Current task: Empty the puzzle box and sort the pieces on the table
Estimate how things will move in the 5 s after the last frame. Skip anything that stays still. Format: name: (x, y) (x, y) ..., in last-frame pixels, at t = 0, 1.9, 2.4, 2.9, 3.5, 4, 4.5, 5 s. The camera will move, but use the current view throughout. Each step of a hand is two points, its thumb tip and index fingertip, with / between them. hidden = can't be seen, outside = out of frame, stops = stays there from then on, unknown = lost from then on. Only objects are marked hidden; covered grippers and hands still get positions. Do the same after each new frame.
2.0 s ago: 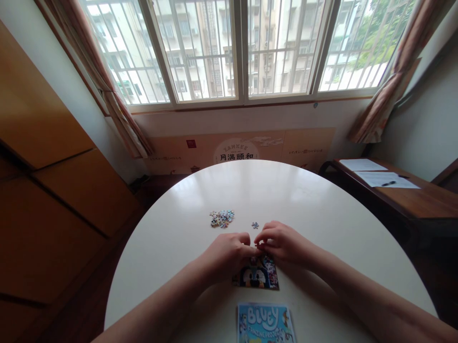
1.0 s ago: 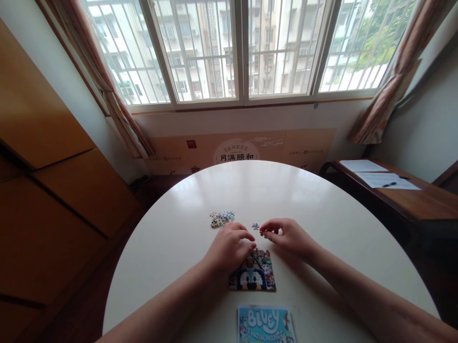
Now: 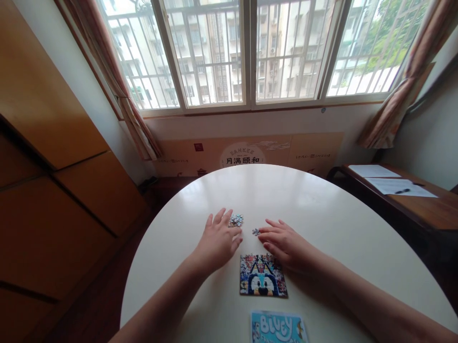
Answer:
small jigsaw piece: hidden (245, 255) (244, 255) (244, 256) (247, 254) (229, 222) hidden hidden
left hand: (242, 238)/(243, 233) (242, 259)/(245, 259) (238, 258)/(242, 259) (239, 257)/(243, 260) (244, 256)/(243, 256) (229, 224)/(229, 222) (241, 237)/(243, 236) (250, 253)/(253, 253)

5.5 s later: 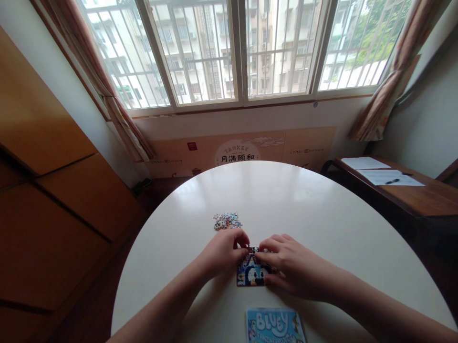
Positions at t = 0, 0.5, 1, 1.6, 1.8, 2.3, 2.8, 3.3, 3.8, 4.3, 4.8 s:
small jigsaw piece: (249, 250) (223, 223) hidden hidden hidden hidden hidden hidden hidden hidden hidden
small jigsaw piece: hidden hidden hidden (253, 246) (253, 245) (222, 216) hidden hidden hidden hidden hidden
small jigsaw piece: hidden hidden hidden hidden hidden hidden (257, 246) (259, 246) (214, 211) hidden hidden
left hand: (245, 252)/(248, 250) (223, 226)/(223, 224) (226, 222)/(228, 222) (250, 248)/(252, 246) (247, 246)/(252, 248) (218, 217)/(220, 216) (247, 238)/(248, 235) (254, 246)/(259, 246) (214, 213)/(212, 211) (223, 216)/(224, 217) (259, 246)/(261, 246)
right hand: (267, 281)/(256, 263) (266, 281)/(257, 264) (262, 272)/(252, 256) (271, 273)/(263, 257) (271, 272)/(263, 256) (271, 272)/(260, 253) (271, 269)/(267, 252) (272, 269)/(266, 256) (273, 266)/(266, 258) (273, 262)/(263, 252) (276, 265)/(275, 265)

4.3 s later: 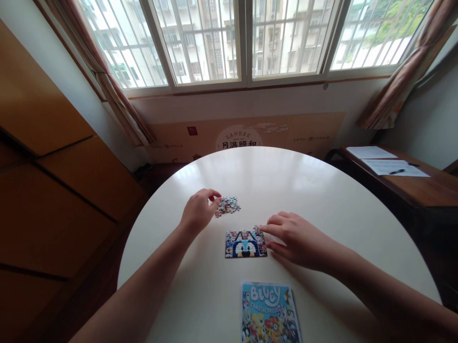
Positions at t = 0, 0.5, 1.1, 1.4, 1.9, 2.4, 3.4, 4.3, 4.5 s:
partly assembled Bluey puzzle: (245, 244) (250, 246) (247, 246) (246, 243) (256, 239) (253, 240) (255, 242) stops
small jigsaw piece: hidden (258, 228) (257, 221) (217, 198) hidden hidden hidden hidden hidden
small jigsaw piece: hidden hidden hidden hidden hidden (241, 228) (217, 202) hidden hidden
small jigsaw piece: hidden hidden hidden hidden hidden hidden hidden (251, 231) (246, 220)
left hand: (220, 199)/(221, 200) (255, 228)/(257, 228) (250, 221)/(254, 221) (214, 198)/(215, 198) (235, 213)/(235, 214) (240, 229)/(241, 229) (215, 201)/(215, 201) (246, 231)/(249, 232) (240, 220)/(243, 221)
right hand: (268, 243)/(258, 234) (270, 245)/(270, 246) (269, 246)/(267, 245) (271, 246)/(268, 246) (275, 235)/(270, 234) (260, 251)/(245, 235) (262, 252)/(249, 238) (266, 252)/(256, 238) (266, 252)/(255, 238)

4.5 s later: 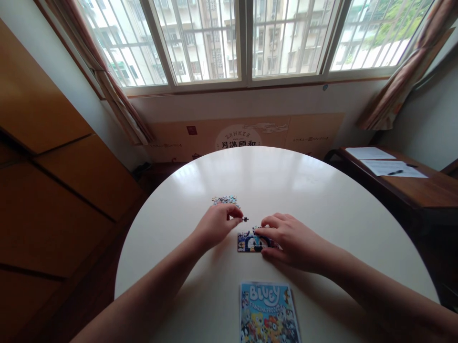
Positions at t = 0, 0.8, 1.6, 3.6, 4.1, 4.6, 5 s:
left hand: (239, 219)/(243, 221) (220, 199)/(221, 201) (250, 231)/(252, 230) (256, 230)/(256, 224) (257, 230)/(256, 231) (255, 232)/(254, 230) (253, 230)/(255, 231)

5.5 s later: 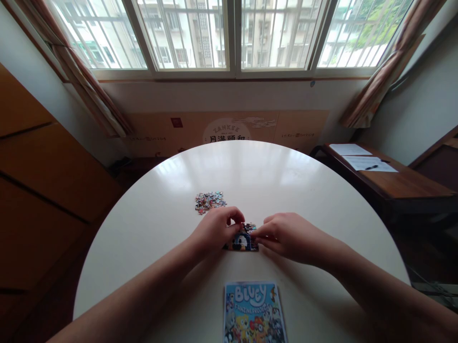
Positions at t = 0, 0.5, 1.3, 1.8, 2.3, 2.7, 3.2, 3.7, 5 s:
partly assembled Bluey puzzle: (241, 241) (240, 241) (231, 243) (235, 243) (235, 242) (230, 240) (246, 234) (241, 235) (238, 237)
small jigsaw piece: (243, 227) (241, 227) (200, 198) hidden hidden hidden hidden hidden hidden
small jigsaw piece: hidden hidden (245, 226) (243, 224) (244, 222) (216, 200) (202, 195) hidden hidden
small jigsaw piece: hidden hidden hidden hidden hidden hidden hidden (232, 226) (201, 196)
left hand: (238, 226)/(242, 227) (236, 227)/(242, 228) (197, 198)/(198, 199) (241, 225)/(243, 223) (238, 224)/(244, 224) (216, 202)/(217, 202) (199, 197)/(201, 197) (234, 231)/(235, 227) (200, 197)/(201, 198)
right hand: (261, 242)/(253, 245) (257, 241)/(254, 245) (254, 247)/(240, 244) (253, 251)/(245, 244) (258, 253)/(244, 246) (259, 251)/(244, 243) (266, 236)/(266, 240) (252, 243)/(242, 238) (247, 244)/(231, 233)

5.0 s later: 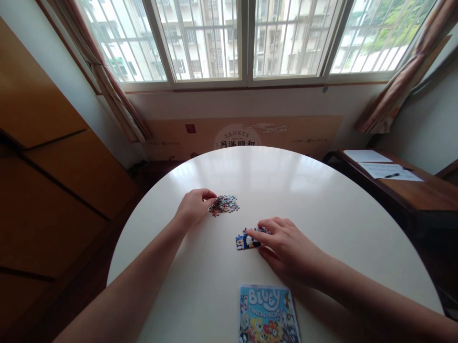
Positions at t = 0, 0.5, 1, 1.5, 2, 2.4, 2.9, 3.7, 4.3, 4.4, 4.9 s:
small jigsaw piece: hidden hidden (244, 230) (246, 229) (218, 199) (210, 202) hidden hidden hidden hidden hidden
left hand: (215, 200)/(216, 200) (233, 211)/(235, 211) (244, 233)/(245, 231) (244, 233)/(246, 230) (217, 201)/(219, 201) (211, 201)/(207, 204) (245, 227)/(243, 223) (217, 203)/(218, 203) (214, 199)/(214, 200) (230, 210)/(230, 210) (248, 235)/(251, 233)
right hand: (261, 247)/(246, 235) (261, 248)/(249, 239) (266, 246)/(257, 240) (266, 246)/(256, 241) (264, 248)/(256, 243) (264, 248)/(256, 244) (263, 248)/(255, 247) (263, 248)/(256, 245) (264, 247)/(257, 242) (264, 247)/(259, 244) (263, 247)/(256, 246)

